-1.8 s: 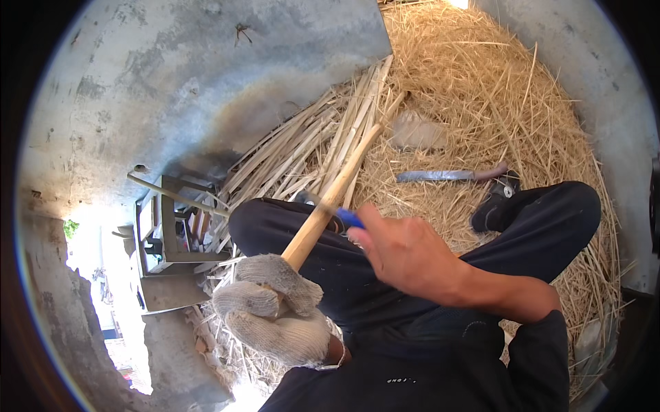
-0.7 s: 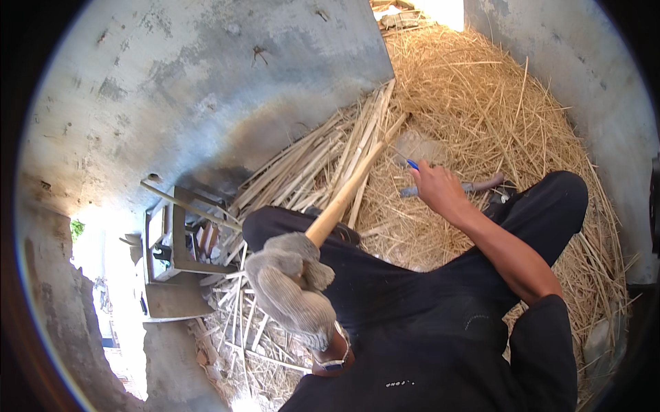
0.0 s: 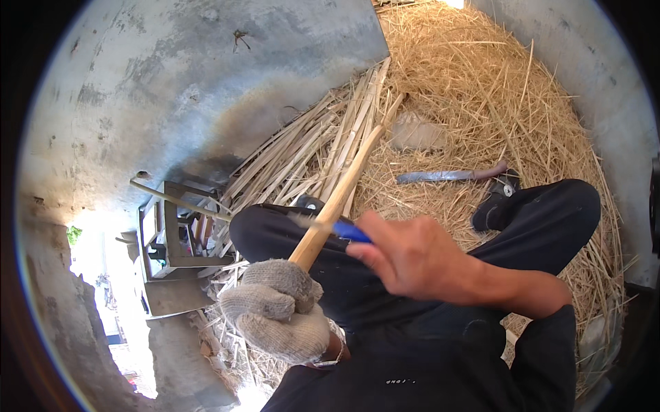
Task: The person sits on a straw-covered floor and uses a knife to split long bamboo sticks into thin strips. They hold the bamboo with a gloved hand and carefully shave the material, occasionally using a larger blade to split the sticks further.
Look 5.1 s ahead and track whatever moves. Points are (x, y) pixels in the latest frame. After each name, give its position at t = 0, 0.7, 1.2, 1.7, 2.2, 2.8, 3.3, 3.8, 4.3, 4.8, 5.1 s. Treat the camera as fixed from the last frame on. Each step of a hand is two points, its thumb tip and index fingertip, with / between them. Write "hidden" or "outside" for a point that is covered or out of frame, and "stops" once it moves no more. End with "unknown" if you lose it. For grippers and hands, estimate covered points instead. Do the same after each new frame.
long bamboo stick: (345, 185) (355, 187) (339, 187) (356, 187) (343, 185) (371, 191) (357, 193) (352, 177) (321, 141) (288, 58) (283, 57)
blue utility knife: (351, 232) (351, 215) (369, 180) (371, 203) (366, 185) (391, 181) (392, 155) (462, 147) (426, 212) stops
long curved machete: (452, 175) (452, 175) (452, 175) (452, 175) (452, 175) (452, 175) (452, 175) (452, 175) (451, 169) (477, 148) (420, 66)
left hand: (254, 302)/(272, 295) (268, 335)/(272, 292) (235, 316)/(270, 295) (293, 346)/(297, 319) (260, 325)/(288, 296) (350, 357)/(339, 332) (315, 340)/(311, 314) (227, 313)/(275, 311) (147, 234)/(194, 217) (123, 46)/(154, 48) (125, 21)/(159, 36)
right hand: (357, 239)/(377, 229) (358, 219)/(376, 207) (370, 189)/(385, 181) (371, 209)/(387, 202) (383, 174)/(398, 173) (387, 188)/(399, 183) (390, 163)/(403, 160) (451, 151)/(457, 156) (477, 174)/(479, 170) (484, 167)/(495, 162) (490, 138)/(490, 156)

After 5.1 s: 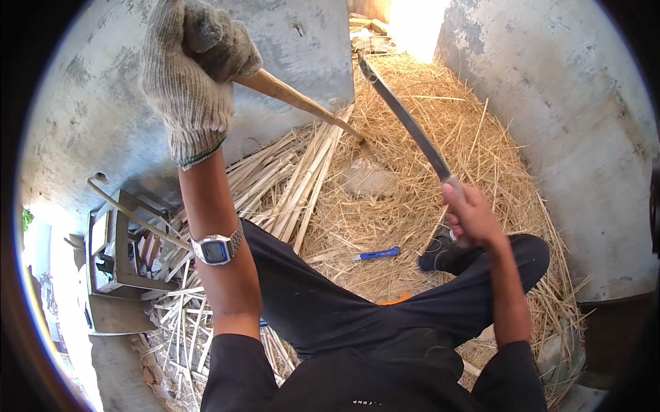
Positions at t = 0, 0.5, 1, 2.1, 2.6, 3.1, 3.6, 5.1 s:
long bamboo stick: (297, 100) (311, 91) (319, 92) (314, 105) (306, 103) (309, 110) (299, 118) (293, 123)
long curved machete: (423, 142) (378, 151) (397, 139) (399, 145) (380, 157) (433, 168) (389, 151) (365, 147)
left hand: (172, 6)/(197, 39) outside outside/(220, 17) (155, 20)/(175, 56) (150, 25)/(178, 48) (141, 43)/(175, 67) (130, 72)/(152, 113) (136, 73)/(165, 105)
right hand: (443, 187)/(441, 203) (393, 199)/(394, 206) (383, 186)/(389, 198) (370, 191)/(376, 204) (357, 199)/(369, 206) (378, 195)/(378, 202) (368, 194)/(374, 203) (360, 192)/(370, 200)

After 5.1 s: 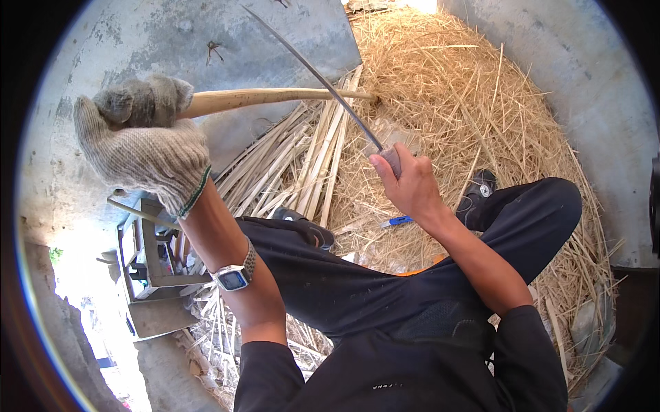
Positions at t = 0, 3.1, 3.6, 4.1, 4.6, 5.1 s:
long bamboo stick: (270, 95) hidden hidden hidden (265, 184) (317, 181)
blue utility knife: (399, 220) (399, 220) (399, 220) (406, 217) (344, 157) (371, 225)
long curved machete: (345, 106) (410, 158) (426, 151) (419, 162) stops
right hand: (374, 156)/(388, 163) (405, 175)/(415, 181) (424, 174)/(434, 181) (419, 218)/(417, 211) (420, 139)/(423, 141) (372, 238)/(367, 219)

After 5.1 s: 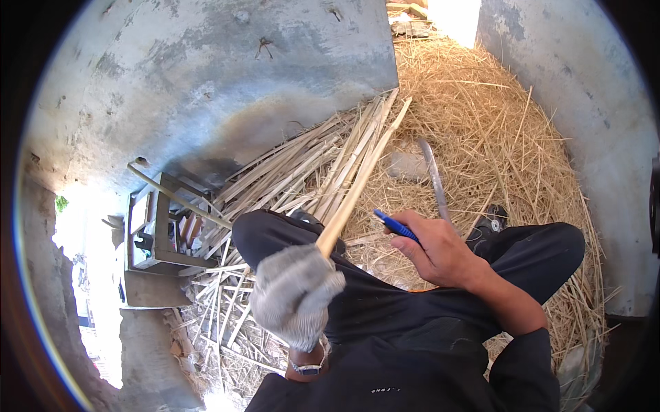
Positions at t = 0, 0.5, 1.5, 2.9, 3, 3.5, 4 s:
long bamboo stick: (359, 183) (381, 188) (372, 181) (381, 191) (394, 190) (402, 191) (402, 178)
blue utility knife: (398, 227) (389, 270) (363, 234) (450, 142) (452, 151) (418, 262) (406, 222)
left hand: (347, 282)/(334, 271) (362, 310)/(346, 289) (334, 261)/(321, 255) (358, 276)/(351, 288) (380, 303)/(382, 299) (386, 321)/(396, 300) (389, 269)/(379, 262)
right hand: (393, 243)/(391, 226) (383, 285)/(383, 262) (361, 242)/(379, 235) (442, 149)/(449, 149) (445, 158)/(451, 159) (402, 272)/(415, 256) (389, 238)/(408, 232)

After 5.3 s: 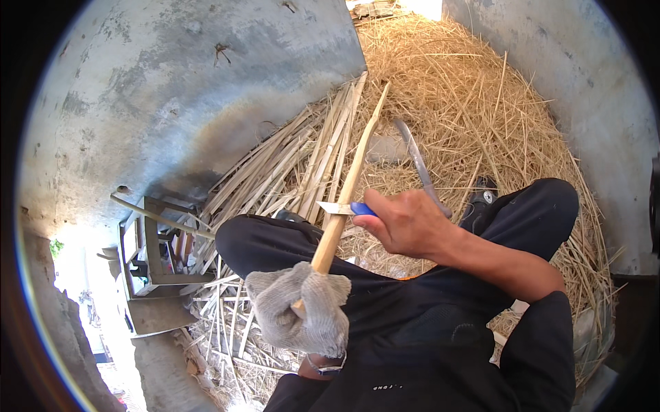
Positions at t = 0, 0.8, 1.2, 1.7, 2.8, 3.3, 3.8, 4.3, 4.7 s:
long bamboo stick: (352, 178) (352, 184) (333, 197) (344, 184) (340, 187) (344, 182) (347, 176) (352, 177) (352, 179)
blue utility knife: (361, 209) (361, 199) (393, 150) (363, 194) (353, 207) (358, 203) (352, 195) (359, 209) (356, 208)
left hand: (314, 277)/(300, 275) (316, 278)/(306, 273) (273, 288)/(276, 281) (324, 281)/(322, 272) (313, 284)/(309, 275) (305, 299)/(300, 272) (315, 279)/(318, 269) (318, 335)/(311, 289) (309, 345)/(313, 310)
right hand: (353, 229)/(376, 220) (359, 212)/(378, 208) (383, 153)/(396, 159) (360, 209)/(379, 208) (350, 217)/(369, 211) (354, 210)/(370, 210) (355, 190)/(371, 187) (358, 211)/(370, 212) (360, 207)/(377, 206)

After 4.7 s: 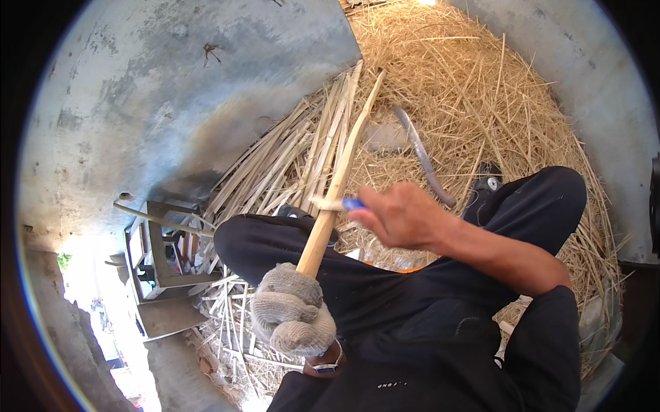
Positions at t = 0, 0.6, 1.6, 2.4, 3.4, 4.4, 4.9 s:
long bamboo stick: (340, 177) (339, 196) (332, 184) (322, 189) (327, 189) (318, 203) (336, 199)
blue utility knife: (353, 204) (372, 159) (366, 229) (338, 209) (340, 195) (384, 132) (369, 158)
left hand: (300, 353)/(308, 314) (292, 372)/(315, 342) (290, 327)/(297, 338) (225, 326)/(285, 322) (224, 329)/(288, 329) (252, 339)/(291, 338) (333, 339)/(328, 338)
right hand: (356, 203)/(375, 200) (365, 170)/(386, 179) (360, 246)/(377, 233) (338, 210)/(359, 207) (342, 206)/(363, 205) (381, 140)/(393, 151) (362, 170)/(377, 176)

